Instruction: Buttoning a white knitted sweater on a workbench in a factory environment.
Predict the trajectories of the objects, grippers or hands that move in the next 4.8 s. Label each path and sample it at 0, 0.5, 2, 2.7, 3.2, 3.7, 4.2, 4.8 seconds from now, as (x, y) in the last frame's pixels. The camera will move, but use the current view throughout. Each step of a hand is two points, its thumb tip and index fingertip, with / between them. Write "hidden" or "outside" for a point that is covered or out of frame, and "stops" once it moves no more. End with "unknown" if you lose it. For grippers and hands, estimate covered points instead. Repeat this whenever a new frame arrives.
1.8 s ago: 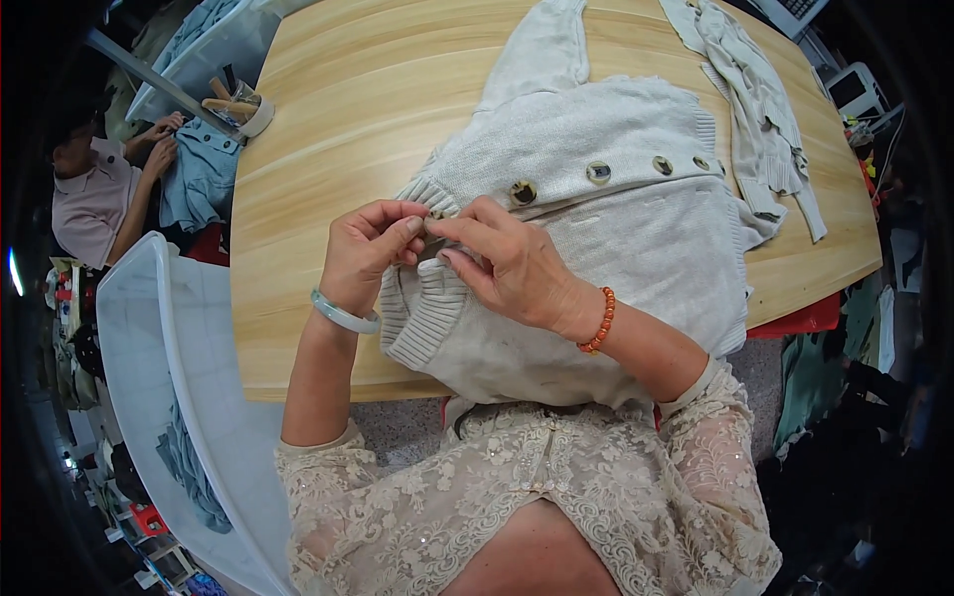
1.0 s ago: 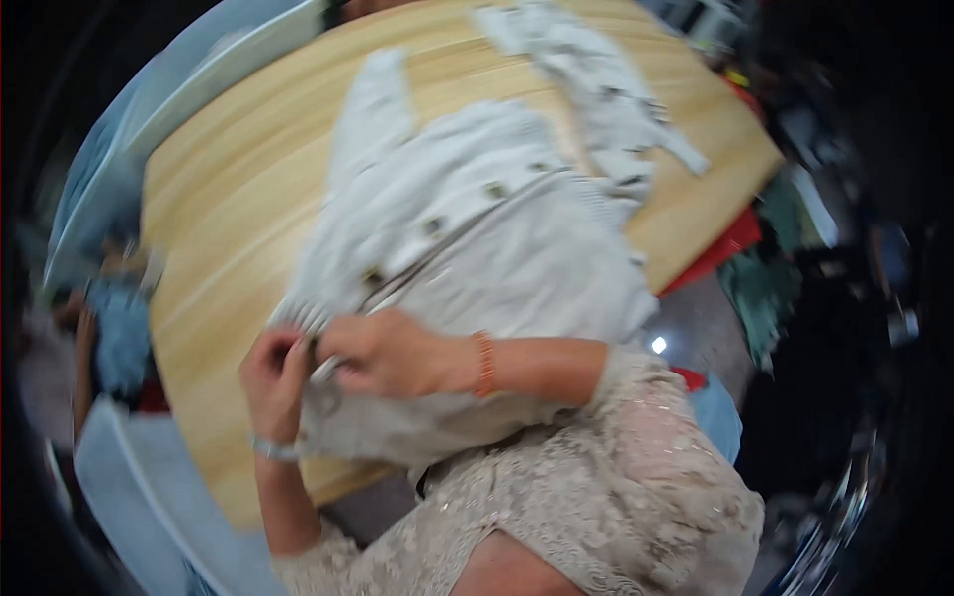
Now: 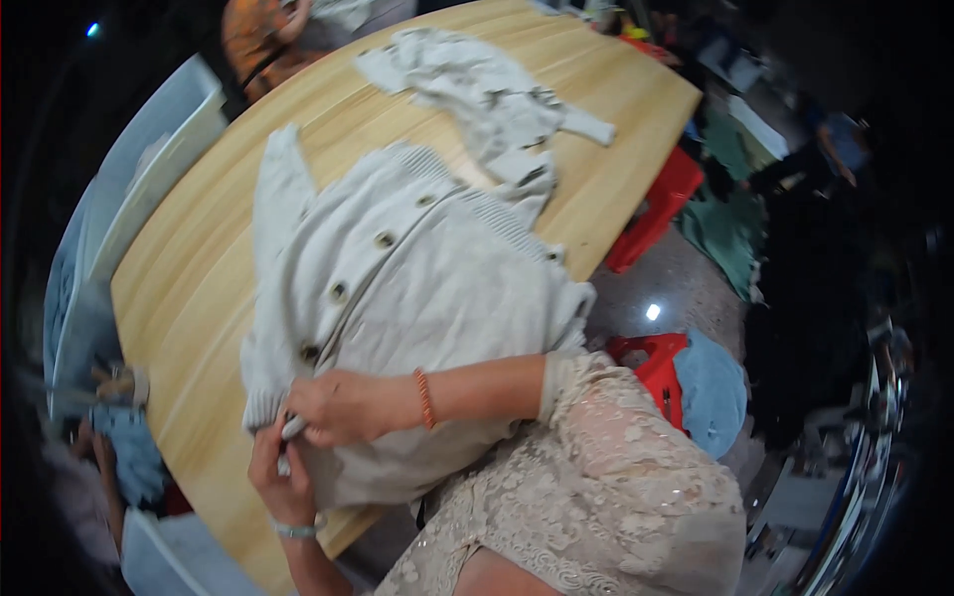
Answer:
white knitted button-up sweater: (402, 305) (377, 331) (357, 319) (359, 345) (368, 361) (405, 305) (422, 292) (426, 301)
left hand: (289, 444)/(285, 418) (288, 434)/(290, 423) (350, 340)/(349, 341) (354, 358)/(349, 349) (343, 371)/(330, 373) (365, 308)/(354, 295) (361, 329)/(363, 323) (344, 347)/(350, 340)
right hand: (315, 430)/(301, 410) (325, 425)/(313, 418) (368, 360)/(350, 344) (376, 344)/(345, 343) (384, 353)/(379, 345) (404, 332)/(397, 325) (386, 340)/(380, 317) (389, 342)/(385, 331)

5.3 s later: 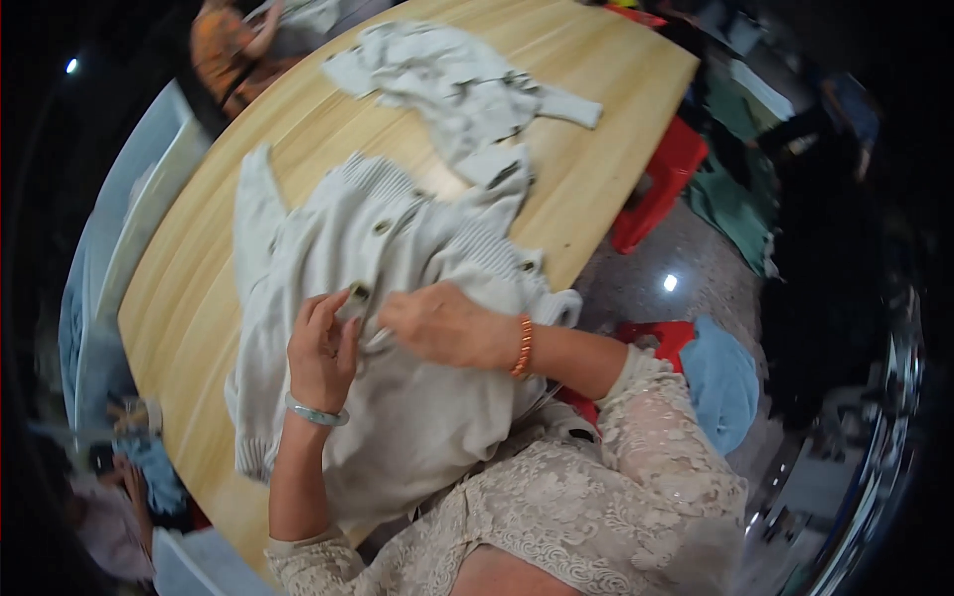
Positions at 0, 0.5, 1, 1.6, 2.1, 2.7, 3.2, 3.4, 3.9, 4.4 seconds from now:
white knitted button-up sweater: (391, 320) (410, 310) (408, 321) (365, 342) (386, 343) (389, 332) (389, 334) (391, 328) (391, 339) (402, 319)
left hand: (348, 323)/(344, 302) (372, 308)/(368, 308) (365, 342)/(372, 322) (374, 357)/(379, 349) (369, 351)/(374, 329) (403, 307)/(397, 308) (405, 339)/(400, 309) (403, 337)/(405, 319) (401, 334)/(404, 322) (419, 271)/(423, 255)
right hand: (403, 330)/(403, 321) (397, 332)/(393, 308) (402, 332)/(392, 317) (416, 359)/(396, 354) (438, 342)/(434, 332) (425, 337)/(415, 315) (425, 332)/(410, 301) (433, 330)/(417, 308) (443, 334)/(438, 323) (474, 286)/(476, 279)

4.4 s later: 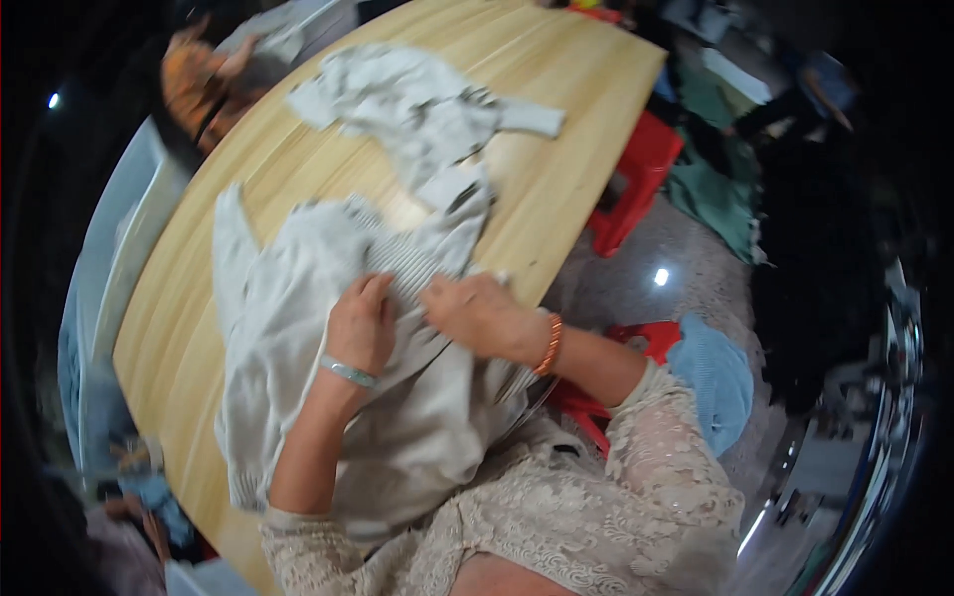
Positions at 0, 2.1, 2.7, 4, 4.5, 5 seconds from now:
white knitted button-up sweater: (373, 350) (362, 379) (380, 361) (320, 195) hidden hidden
white knitted button-up sweater: hidden hidden hidden (319, 430) (319, 430) (324, 404)
left hand: (386, 302)/(388, 286) (391, 342)/(397, 345) (333, 408)/(312, 384) (103, 176)/(127, 150) (315, 484)/(296, 456) (281, 484)/(269, 472)
right hand: (440, 313)/(442, 306) (410, 365)/(403, 312) (626, 155)/(625, 104) (448, 187)/(448, 179) (436, 366)/(409, 343) (391, 464)/(344, 432)

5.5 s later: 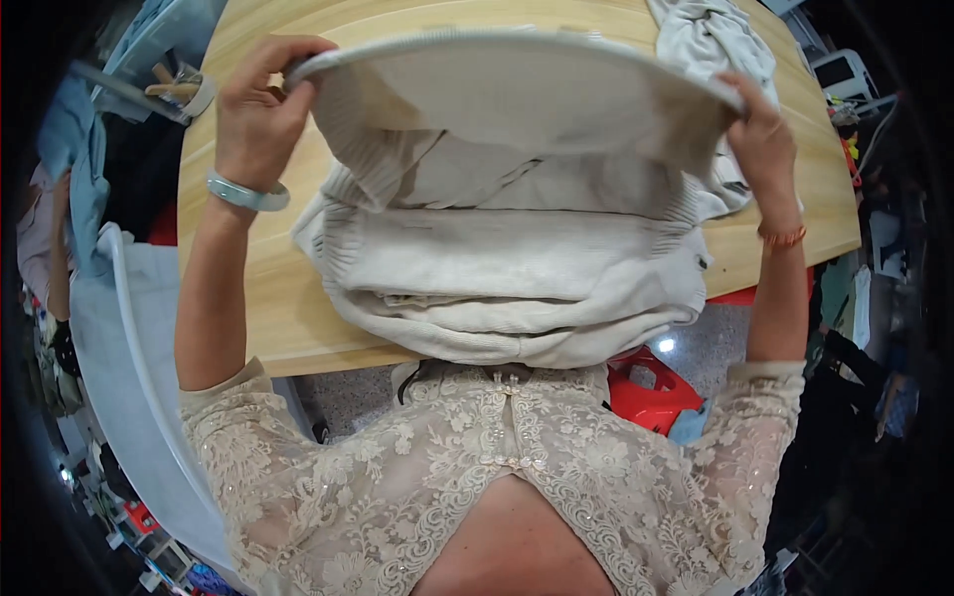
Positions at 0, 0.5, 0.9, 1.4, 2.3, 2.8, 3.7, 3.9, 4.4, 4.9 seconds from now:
white knitted button-up sweater: (514, 164) (552, 186) (540, 180) (524, 176) (516, 169) (555, 174) (561, 174) (543, 174) (538, 174) (557, 167)
left hand: (318, 78)/(337, 51) (344, 228)/(350, 186) (350, 268)/(342, 229) (383, 273)/(380, 246) (379, 240)/(375, 236) (380, 206)/(378, 199) (362, 229)/(378, 212) (356, 229)/(363, 224) (373, 222)/(381, 184) (426, 222)/(442, 174)
right hand: (742, 118)/(726, 82) (710, 213)/(711, 181) (665, 263)/(676, 239) (792, 225)/(787, 213) (420, 242)/(417, 222) (404, 244)/(409, 225) (407, 244)/(415, 225) (406, 254)/(403, 235) (475, 239)/(471, 226) (453, 243)/(453, 226)

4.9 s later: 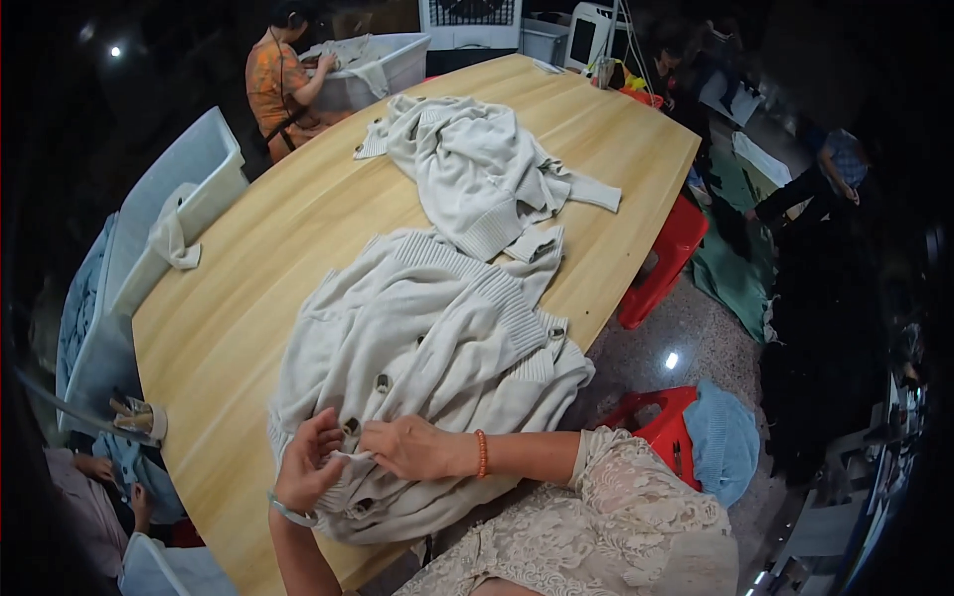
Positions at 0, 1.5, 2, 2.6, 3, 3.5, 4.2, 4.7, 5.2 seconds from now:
white knitted button-up sweater: (410, 358) (424, 364) (406, 376) (424, 357) (423, 361) (419, 359) (414, 356) (396, 361) (377, 375)
left hand: (349, 455)/(338, 418) (339, 450)/(345, 440) (353, 443)/(334, 447) (388, 404)/(379, 396) (381, 398)/(380, 400) (382, 418)/(385, 409) (421, 383)/(421, 363) (443, 368)/(438, 366) (450, 384)/(447, 366)
right hand: (375, 458)/(366, 447) (384, 451)/(371, 438) (410, 431)/(408, 419) (413, 427)/(410, 414) (408, 420)/(395, 392) (416, 418)/(407, 407) (467, 393)/(461, 382) (465, 389)/(456, 374) (464, 379)/(448, 355)

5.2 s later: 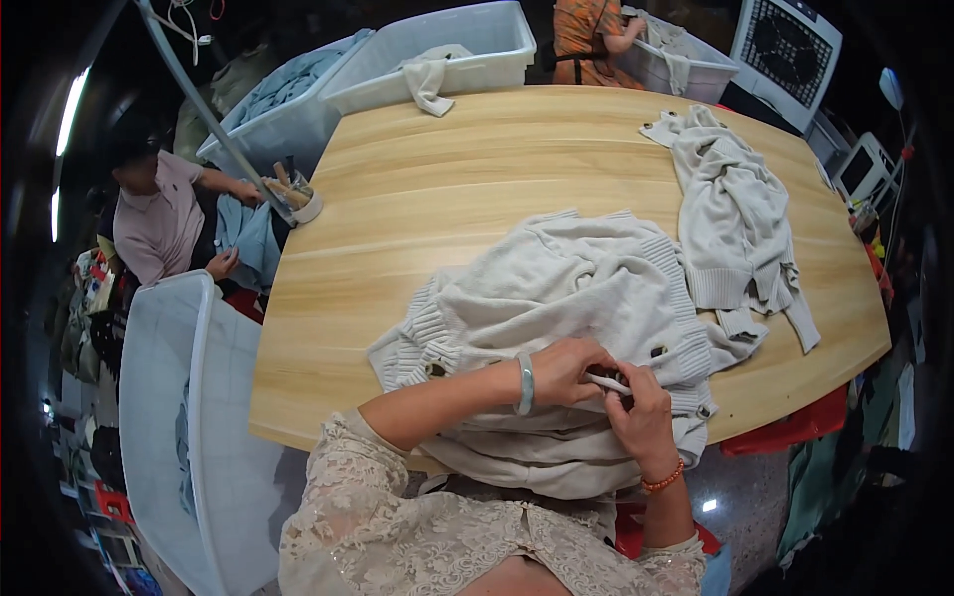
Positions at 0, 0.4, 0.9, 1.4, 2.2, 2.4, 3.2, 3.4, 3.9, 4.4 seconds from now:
white knitted button-up sweater: (552, 328) (544, 335) (593, 341) (596, 343) (597, 342) (595, 345) (589, 344) (601, 352) (618, 355) (613, 359)
left hand: (600, 384)/(610, 367) (590, 386)/(596, 379) (572, 372)/(579, 359) (620, 386)/(616, 383) (597, 388)/(611, 384) (595, 392)/(603, 387) (650, 394)/(658, 383) (654, 400)/(654, 392) (652, 404)/(653, 398) (637, 400)/(649, 396)
right hand: (614, 389)/(621, 361) (622, 399)/(615, 380) (633, 418)/(636, 411) (620, 415)/(632, 393) (630, 415)/(627, 393) (622, 421)/(621, 406) (660, 434)/(662, 422) (659, 434)/(665, 418) (649, 426)/(667, 399) (664, 425)/(661, 407)

